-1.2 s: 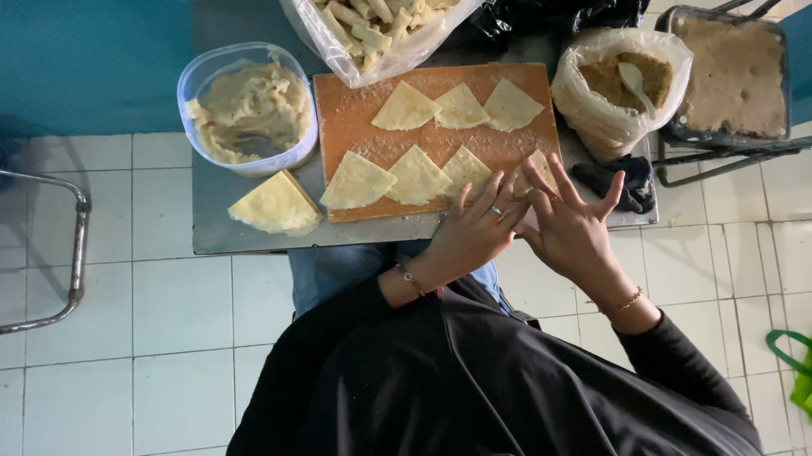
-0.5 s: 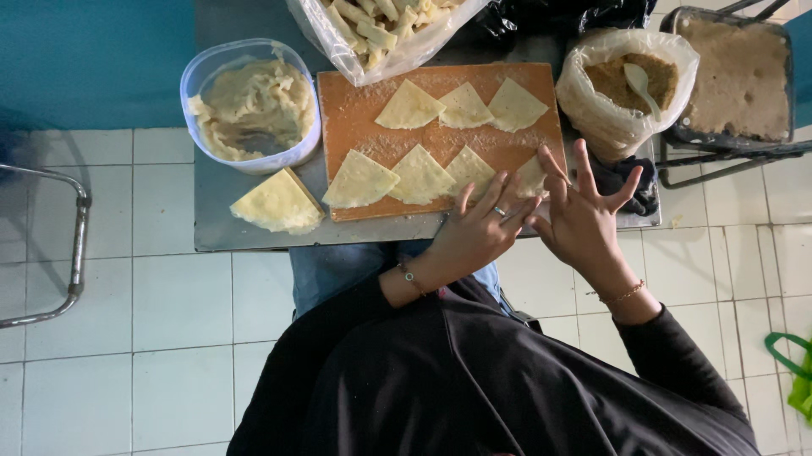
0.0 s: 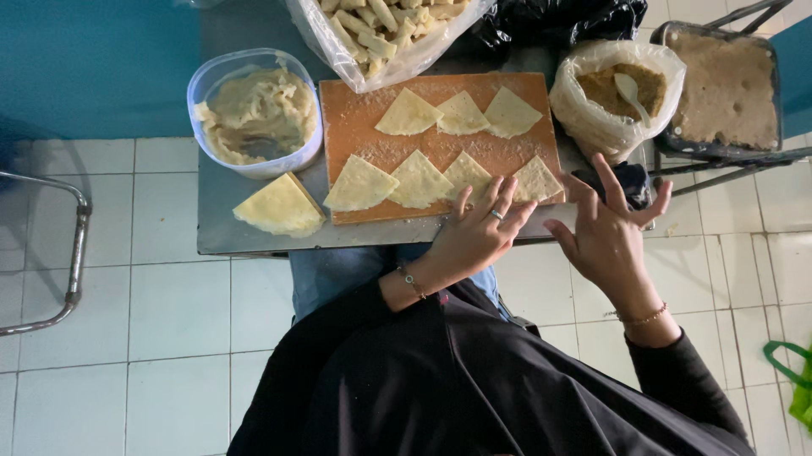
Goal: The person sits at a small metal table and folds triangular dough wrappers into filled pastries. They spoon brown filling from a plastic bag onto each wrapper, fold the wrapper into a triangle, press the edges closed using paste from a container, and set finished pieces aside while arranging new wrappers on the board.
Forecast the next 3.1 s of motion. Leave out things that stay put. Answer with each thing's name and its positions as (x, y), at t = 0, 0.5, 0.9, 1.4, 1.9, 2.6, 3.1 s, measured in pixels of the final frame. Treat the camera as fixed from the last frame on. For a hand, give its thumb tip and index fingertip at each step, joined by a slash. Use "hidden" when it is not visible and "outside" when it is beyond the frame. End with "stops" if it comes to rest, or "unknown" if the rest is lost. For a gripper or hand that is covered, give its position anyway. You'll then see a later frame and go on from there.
blue plastic container of paste: (256, 113) (256, 113) (256, 113) (259, 109) (273, 104) (279, 107) (280, 107)
left hand: (511, 228)/(533, 200) (512, 229)/(527, 196) (231, 138)/(192, 108) (229, 155)/(223, 126) (243, 166)/(200, 116) (261, 168)/(211, 125) (255, 176)/(210, 125)
right hand: (539, 224)/(566, 184) (507, 251)/(544, 219) (501, 234)/(533, 214) (421, 210)/(436, 173) (312, 177)/(305, 129) (254, 174)/(276, 148) (269, 179)/(280, 140)

